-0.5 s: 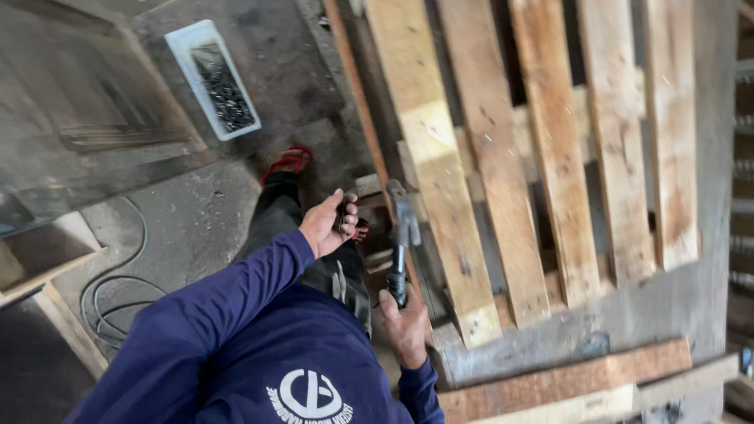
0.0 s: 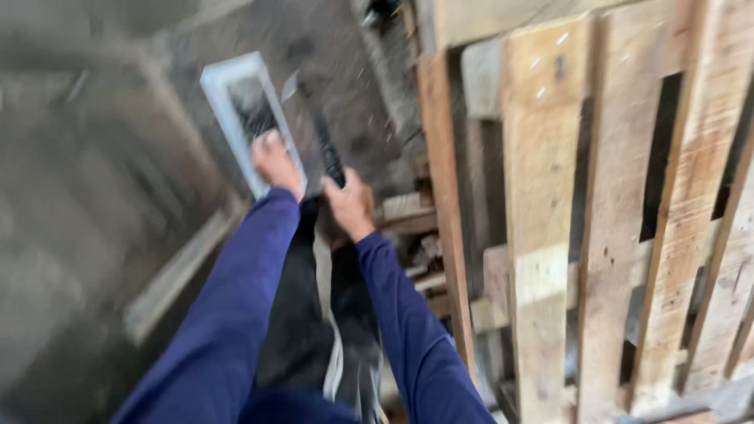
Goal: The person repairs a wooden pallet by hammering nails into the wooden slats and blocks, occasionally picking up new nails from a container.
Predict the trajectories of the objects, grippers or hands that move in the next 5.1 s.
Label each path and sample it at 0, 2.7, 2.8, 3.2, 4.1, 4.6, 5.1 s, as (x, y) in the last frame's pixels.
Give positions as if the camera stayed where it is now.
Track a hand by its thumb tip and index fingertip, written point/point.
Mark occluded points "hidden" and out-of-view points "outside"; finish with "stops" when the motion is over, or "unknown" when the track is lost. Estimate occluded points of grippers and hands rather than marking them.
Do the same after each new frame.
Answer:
claw hammer with black grip: (320, 132) (357, 151) stops
wooden pallet: (619, 224) (713, 265) (700, 264) (571, 198) (596, 207) (568, 263) (578, 267)
right hand: (325, 183)/(338, 176) outside outside outside/(741, 305) outside outside outside

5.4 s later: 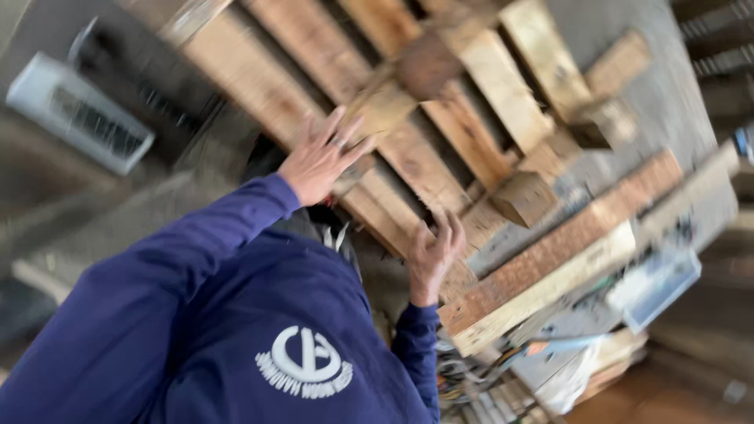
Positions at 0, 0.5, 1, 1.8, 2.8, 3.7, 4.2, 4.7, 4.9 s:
claw hammer with black grip: (132, 82) (132, 82) (120, 58) outside outside outside outside outside outside
wooden pallet: (418, 100) (426, 42) (426, 42) (424, 63) (421, 46) (419, 52) (417, 52) (414, 38) (411, 44)
left hand: (325, 180)/(367, 136) (169, 145)/(149, 119) (116, 79)/(107, 69) outside outside outside outside outside outside
right hand: (417, 223)/(432, 211) (162, 149)/(157, 140) (150, 91)/(147, 69) (277, 34)/(292, 36) outside outside outside outside outside

